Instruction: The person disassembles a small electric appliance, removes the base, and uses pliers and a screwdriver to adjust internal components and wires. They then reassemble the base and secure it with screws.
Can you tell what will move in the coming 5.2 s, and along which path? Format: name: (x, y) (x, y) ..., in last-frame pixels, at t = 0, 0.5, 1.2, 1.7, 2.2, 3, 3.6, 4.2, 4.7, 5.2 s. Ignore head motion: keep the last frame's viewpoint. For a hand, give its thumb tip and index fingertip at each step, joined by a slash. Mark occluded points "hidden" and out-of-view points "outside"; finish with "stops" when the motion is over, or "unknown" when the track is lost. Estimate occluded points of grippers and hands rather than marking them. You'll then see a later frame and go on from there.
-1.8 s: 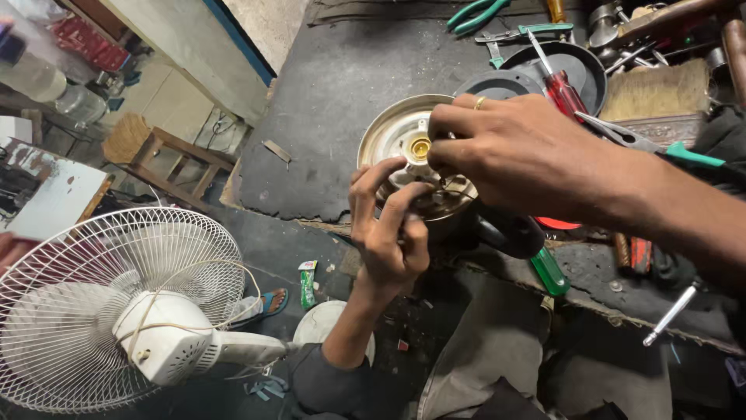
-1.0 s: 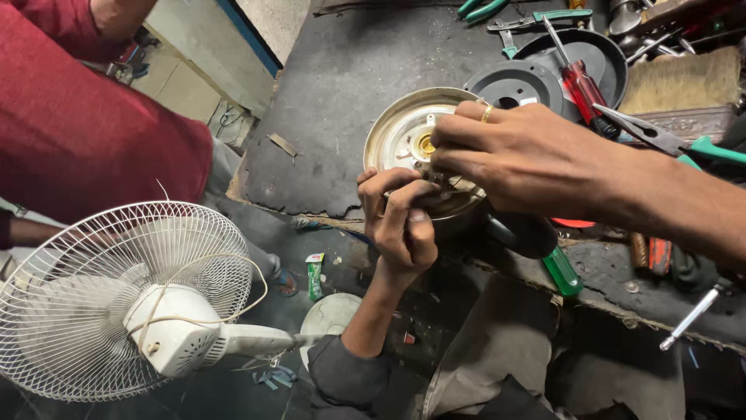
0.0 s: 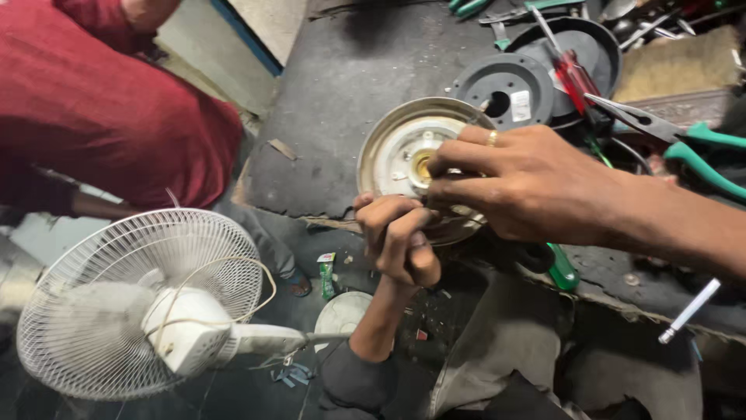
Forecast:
steel electric kettle with black handle: (429, 170) (432, 173) (440, 181) (444, 183) (441, 188) (443, 202) (457, 193) (472, 193) stops
left hand: (417, 233)/(424, 209) (421, 237)/(429, 213) (432, 251)/(439, 224) (436, 256)/(440, 228) (434, 263)/(435, 236) (435, 277)/(431, 256) (441, 263)/(433, 267) (454, 262)/(455, 270) stops
right hand: (485, 197)/(433, 187) (485, 197)/(426, 190) (484, 232)/(445, 202) (490, 237)/(460, 214) (494, 254)/(468, 231) (509, 283)/(485, 255) (520, 248)/(462, 228) (543, 250)/(479, 246) (542, 248)/(488, 246) (555, 235)/(477, 226)

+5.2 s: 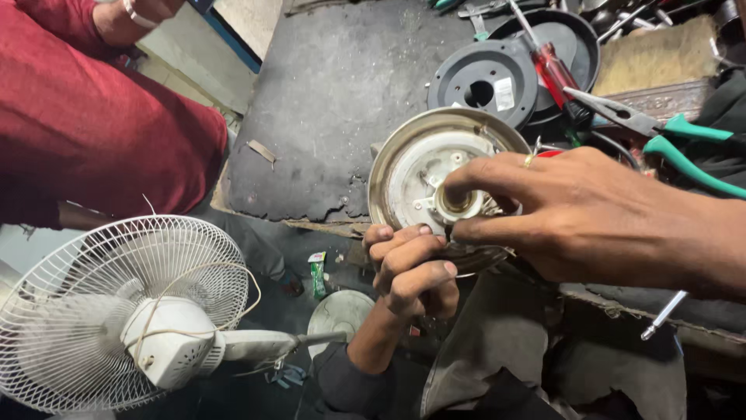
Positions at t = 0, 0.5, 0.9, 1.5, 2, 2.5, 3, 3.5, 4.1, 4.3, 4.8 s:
steel electric kettle with black handle: (451, 190) (448, 187) (447, 188) (449, 188) (453, 187) (455, 189) (455, 187) (451, 182) (443, 170) (440, 170) (414, 161)
left hand: (440, 263)/(439, 269) (434, 260)/(437, 265) (437, 261)/(437, 268) (439, 260)/(439, 267) (443, 260)/(443, 263) (442, 261)/(447, 264) (447, 260)/(449, 264) (444, 250)/(449, 247) (436, 236)/(438, 205) (428, 213)/(429, 190) (407, 178)/(409, 148)
right hand: (536, 233)/(457, 227) (517, 217)/(451, 225) (514, 223)/(451, 222) (492, 252)/(459, 225) (505, 247)/(457, 223) (519, 236)/(459, 226) (511, 238)/(466, 227) (505, 227)/(470, 218) (485, 222)/(462, 204) (478, 212)/(458, 193) (456, 225)/(476, 155)

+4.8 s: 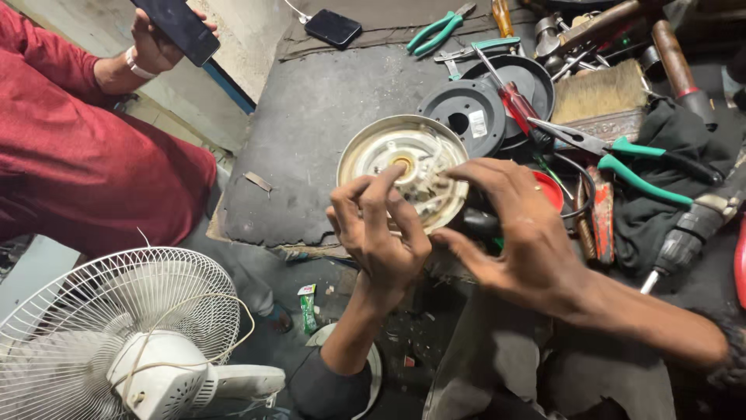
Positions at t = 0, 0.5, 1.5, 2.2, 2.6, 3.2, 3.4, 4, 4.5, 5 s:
left hand: (398, 194)/(398, 168) (408, 196)/(437, 169) (395, 205)/(418, 182) stops
right hand: (443, 233)/(456, 170) (450, 232)/(452, 184) (442, 232)/(447, 190) stops

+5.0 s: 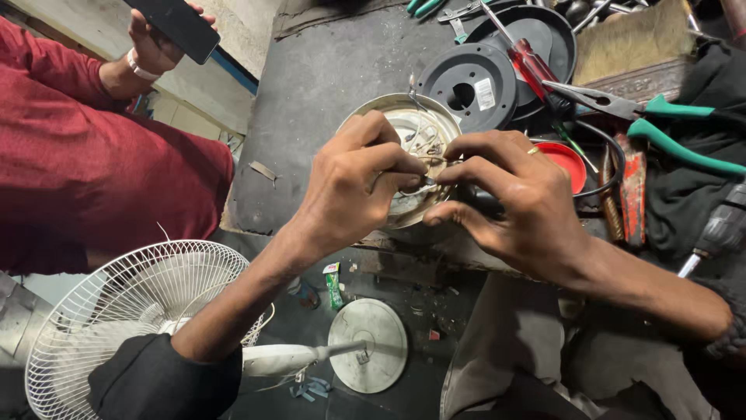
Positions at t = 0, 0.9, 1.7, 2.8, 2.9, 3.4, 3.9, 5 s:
left hand: (406, 177)/(413, 169) (405, 181)/(411, 174) (414, 174)/(417, 168) (405, 178)/(418, 163) (400, 182)/(416, 167) (390, 185)/(405, 160) (396, 183)/(411, 162) (401, 175)/(406, 161)
right hand: (434, 215)/(445, 175) (433, 218)/(443, 175) (442, 212)/(453, 173) (439, 213)/(447, 171) (438, 215)/(448, 172) (432, 216)/(438, 173) (436, 216)/(442, 173) (435, 222)/(430, 172)

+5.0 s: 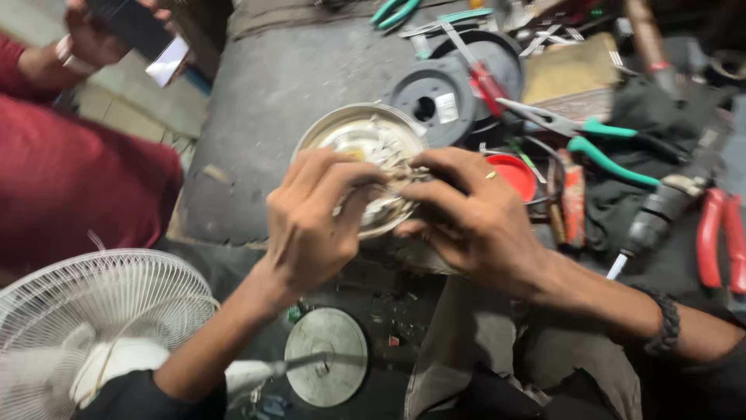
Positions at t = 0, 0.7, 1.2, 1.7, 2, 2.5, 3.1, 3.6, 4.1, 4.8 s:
slim green tester screwdriver: (511, 141) (511, 141) (520, 143) (530, 146) (699, 207) (521, 244) (505, 240) (499, 249) stops
left hand: (371, 187)/(376, 173) (395, 165)/(400, 134) (390, 162)/(413, 138) (406, 166)/(427, 138) (418, 174)/(419, 150) (412, 179)/(414, 163) (411, 182)/(414, 163) (407, 177)/(411, 146) (405, 177)/(408, 140) (404, 177)/(410, 154)
right hand: (403, 232)/(399, 184) (531, 191)/(525, 176) (510, 152)/(508, 132) (551, 160)/(542, 137) (590, 212)/(626, 177) (478, 231)/(502, 211) (464, 224)/(486, 206) (459, 235)/(484, 220) stops

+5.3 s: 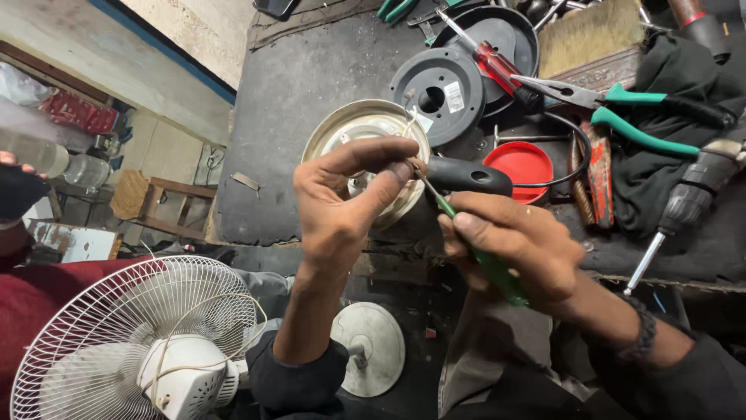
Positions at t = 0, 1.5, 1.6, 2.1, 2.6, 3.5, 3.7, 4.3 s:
slim green tester screwdriver: (476, 243) (448, 222) (451, 223) (486, 203) (490, 206) (475, 193) (477, 194) (480, 198)
left hand: (402, 170)/(409, 148) (391, 163)/(401, 147) (391, 162)/(402, 147) (388, 144)/(400, 112) (384, 156)/(394, 140) (360, 187)/(380, 172) (365, 189)/(381, 169) (368, 190)/(382, 170)
right hand: (471, 221)/(442, 203) (439, 223)/(440, 208) (438, 219)/(439, 203) (453, 190)/(466, 178) (455, 198)/(469, 185) (445, 189)/(439, 169) stops

